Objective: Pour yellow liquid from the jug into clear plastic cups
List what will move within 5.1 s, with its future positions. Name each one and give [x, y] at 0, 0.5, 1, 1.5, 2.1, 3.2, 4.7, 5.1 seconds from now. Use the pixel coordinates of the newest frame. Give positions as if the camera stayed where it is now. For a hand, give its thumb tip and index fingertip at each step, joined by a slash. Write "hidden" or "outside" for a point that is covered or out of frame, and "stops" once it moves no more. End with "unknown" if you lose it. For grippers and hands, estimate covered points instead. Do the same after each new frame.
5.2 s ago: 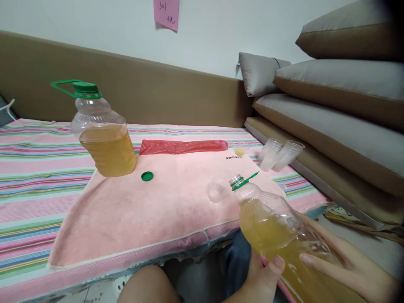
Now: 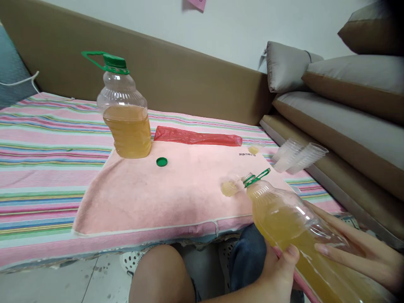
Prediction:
uncapped clear jug of yellow liquid: [300, 237] [298, 235] [299, 226] [277, 218] [154, 168] [109, 159] [113, 156] [113, 156]
left hand: [298, 251]/[303, 226] [293, 247]/[298, 223] [297, 237]/[296, 209] [279, 226]/[267, 192] [149, 200]/[145, 165] [99, 176]/[89, 162] unknown

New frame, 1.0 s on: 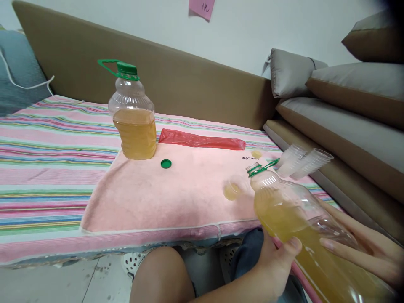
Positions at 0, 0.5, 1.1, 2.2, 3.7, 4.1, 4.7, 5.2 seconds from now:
uncapped clear jug of yellow liquid: [303, 231] [281, 222] [161, 169] [117, 159] [121, 157] stops
clear plastic cup: [234, 188] [234, 188] [234, 188] [234, 188] [240, 188] [238, 190] [261, 174] [277, 162]
left hand: [301, 242]/[300, 214] [283, 230]/[271, 196] [157, 200]/[152, 166] [108, 175]/[99, 162] unknown
right hand: [316, 232]/[310, 199] [293, 228]/[311, 180] [171, 210]/[208, 144] [184, 150]/[201, 123] [241, 198]/[242, 180] [234, 197]/[236, 180] unknown

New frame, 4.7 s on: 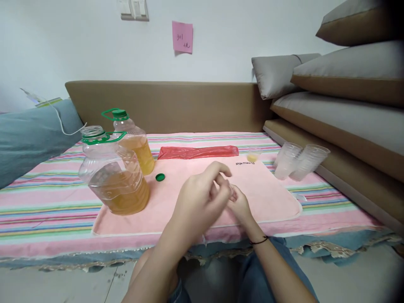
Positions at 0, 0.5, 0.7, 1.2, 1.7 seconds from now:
clear plastic cup: [239, 179] [256, 165] [258, 157] stops
left hand: [225, 188]/[231, 183] [217, 207]/[222, 207] [215, 210]/[222, 209] [212, 214]/[223, 209] [212, 213]/[223, 209]

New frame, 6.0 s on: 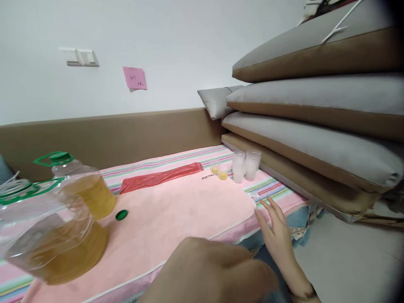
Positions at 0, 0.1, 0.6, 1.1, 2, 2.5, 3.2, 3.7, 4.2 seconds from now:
clear plastic cup: hidden hidden hidden hidden [238, 150] [196, 206] [194, 214] [196, 213] [199, 215]
left hand: [265, 270]/[259, 289] [251, 225]/[247, 248] [244, 164]/[238, 154] [249, 160]/[238, 147] [246, 148]/[231, 135] [200, 203]/[191, 183] [195, 216]/[189, 194] [195, 213]/[188, 192] [98, 246]/[78, 241]
right hand: [257, 214]/[256, 203] [250, 191]/[244, 190] [235, 188]/[234, 182] [236, 187]/[237, 181] [240, 182]/[251, 171] [241, 186]/[250, 180] [238, 180]/[245, 178] [242, 180]/[252, 178] unknown

